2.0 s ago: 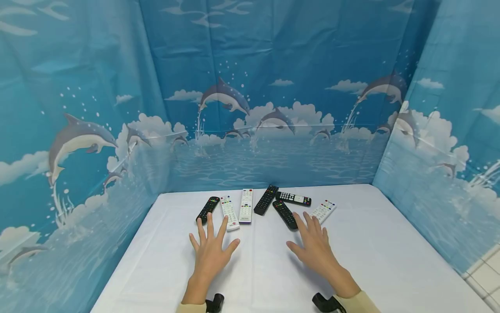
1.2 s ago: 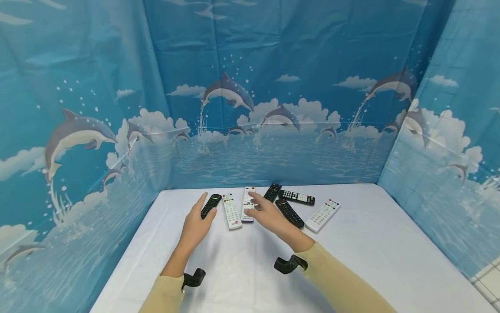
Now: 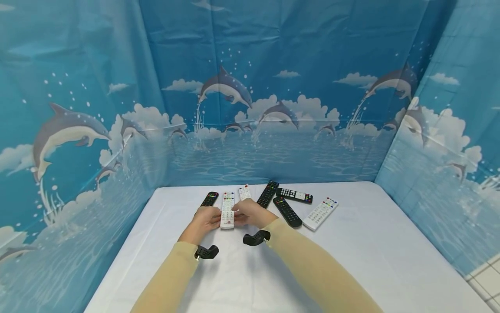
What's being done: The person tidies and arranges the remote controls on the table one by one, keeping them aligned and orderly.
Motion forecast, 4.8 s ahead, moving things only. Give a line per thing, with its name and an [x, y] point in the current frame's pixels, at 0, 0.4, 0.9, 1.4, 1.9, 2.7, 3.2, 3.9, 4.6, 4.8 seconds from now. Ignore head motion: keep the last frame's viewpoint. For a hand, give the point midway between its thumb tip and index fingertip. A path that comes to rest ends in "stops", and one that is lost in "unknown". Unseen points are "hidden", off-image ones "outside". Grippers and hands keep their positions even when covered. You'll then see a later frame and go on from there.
white remote with red logo: [227, 210] [227, 208] [224, 208] [217, 206] [204, 217] [184, 242] [177, 252] [176, 255] stops
left hand: [226, 209] [228, 212] [225, 210] [218, 208] [206, 217] [186, 238] [178, 248] stops
right hand: [242, 209] [241, 212] [239, 209] [233, 205] [221, 213] [205, 234] [198, 242] [192, 255] stops

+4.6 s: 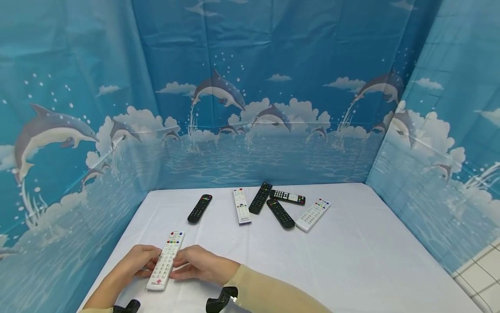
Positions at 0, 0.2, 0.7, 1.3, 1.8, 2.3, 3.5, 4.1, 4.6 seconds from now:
black rounded remote with colored buttons: [200, 208] [200, 208] [200, 208] [200, 208] [200, 208] [200, 212] [201, 211] [197, 209] [192, 215]
left hand: [169, 253] [169, 252] [170, 233] [187, 197] [193, 199] [199, 207] [204, 209] [200, 206] [195, 210]
right hand: [181, 261] [181, 261] [189, 240] [216, 199] [220, 199] [217, 203] [216, 209] [213, 207] [208, 210]

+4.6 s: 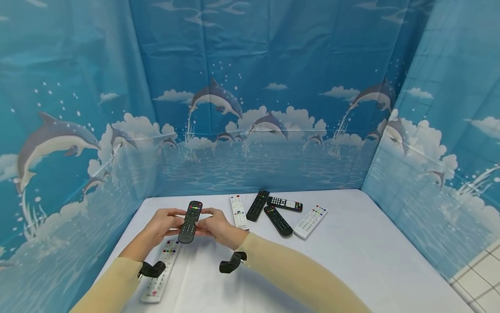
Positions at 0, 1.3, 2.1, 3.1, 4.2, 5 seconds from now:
black rounded remote with colored buttons: [190, 222] [186, 259] [189, 268] [191, 266] [193, 274] [193, 274]
left hand: [192, 217] [188, 253] [191, 259] [192, 258] [200, 240] [225, 210]
right hand: [206, 217] [203, 253] [205, 261] [208, 262] [217, 245] [247, 209]

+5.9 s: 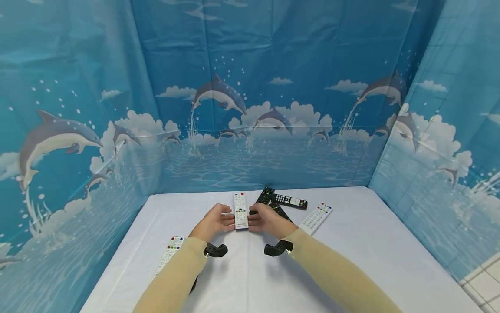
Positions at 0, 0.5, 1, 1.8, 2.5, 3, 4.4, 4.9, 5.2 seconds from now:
white rectangular remote with red button: [241, 211] [238, 212] [238, 214] [235, 215] [226, 243] [220, 260] [217, 265] stops
left hand: [238, 210] [240, 215] [240, 217] [236, 219] [227, 245] [220, 257] [218, 259] [219, 258] [217, 255]
right hand: [258, 209] [254, 215] [252, 218] [249, 218] [242, 242] [237, 258] [236, 262] [236, 262] [239, 257]

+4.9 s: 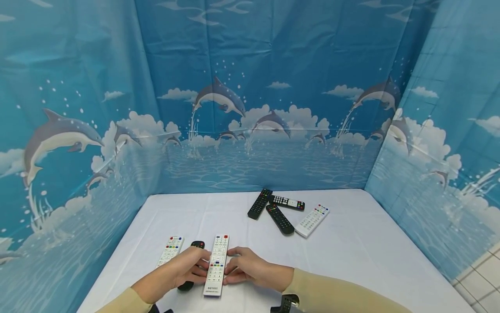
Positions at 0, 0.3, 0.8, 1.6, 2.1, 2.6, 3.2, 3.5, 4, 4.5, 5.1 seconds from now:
long black rectangular remote: [259, 203] [259, 203] [259, 203] [259, 203] [260, 204] [256, 207] [255, 209] [255, 212] [251, 225] [248, 246] [246, 261]
left hand: [218, 257] [216, 254] [232, 226] [248, 195] [255, 195] [255, 206] [258, 211] [258, 215] [254, 229] [251, 249] [250, 262]
right hand: [235, 261] [238, 256] [246, 229] [273, 202] [271, 202] [273, 208] [269, 212] [269, 216] [266, 229] [264, 250] [264, 265]

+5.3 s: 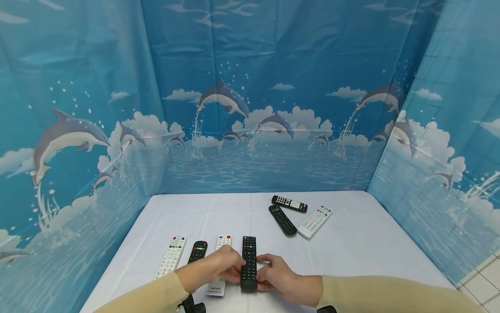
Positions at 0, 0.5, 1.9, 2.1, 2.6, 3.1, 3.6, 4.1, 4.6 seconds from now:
left hand: [252, 263] [251, 263] [266, 212] [269, 206] [273, 210] [278, 215] [280, 217] [278, 216] [274, 219]
right hand: [266, 268] [266, 267] [285, 215] [291, 207] [298, 204] [294, 210] [292, 214] [289, 213] [286, 216]

